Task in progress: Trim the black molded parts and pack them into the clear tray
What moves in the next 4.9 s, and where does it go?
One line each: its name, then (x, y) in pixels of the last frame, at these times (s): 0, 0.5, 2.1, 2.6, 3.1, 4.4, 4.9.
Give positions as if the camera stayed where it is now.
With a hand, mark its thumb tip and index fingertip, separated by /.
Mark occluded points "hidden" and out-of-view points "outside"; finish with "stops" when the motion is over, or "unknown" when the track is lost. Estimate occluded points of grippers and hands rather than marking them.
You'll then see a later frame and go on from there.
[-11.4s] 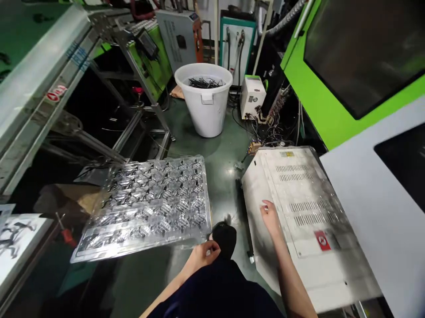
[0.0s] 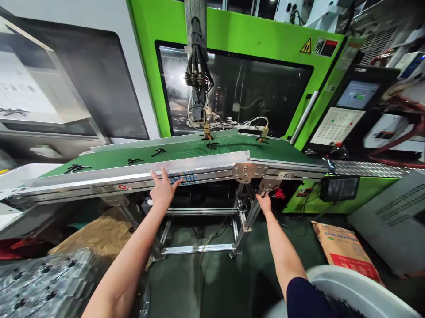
left hand: (182, 178)/(161, 167) (181, 179)/(162, 167) (164, 227)/(149, 212) outside unknown
right hand: (257, 192)/(258, 195) (257, 193)/(259, 195) (256, 207)/(267, 205) unknown

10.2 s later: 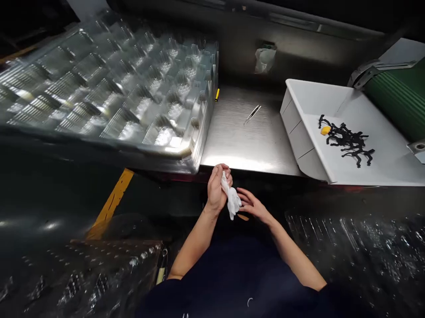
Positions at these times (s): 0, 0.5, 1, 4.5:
white glove: (232, 198) (275, 200) hidden (176, 246)
left hand: (224, 165)/(228, 169) (209, 206)/(209, 203) unknown
right hand: (238, 207)/(234, 192) (279, 191)/(273, 197) (270, 194)/(271, 201) outside/(221, 298)

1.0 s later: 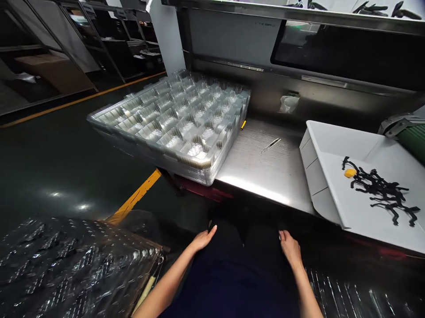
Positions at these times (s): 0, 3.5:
right hand: (279, 228)/(280, 237) outside/(204, 309)

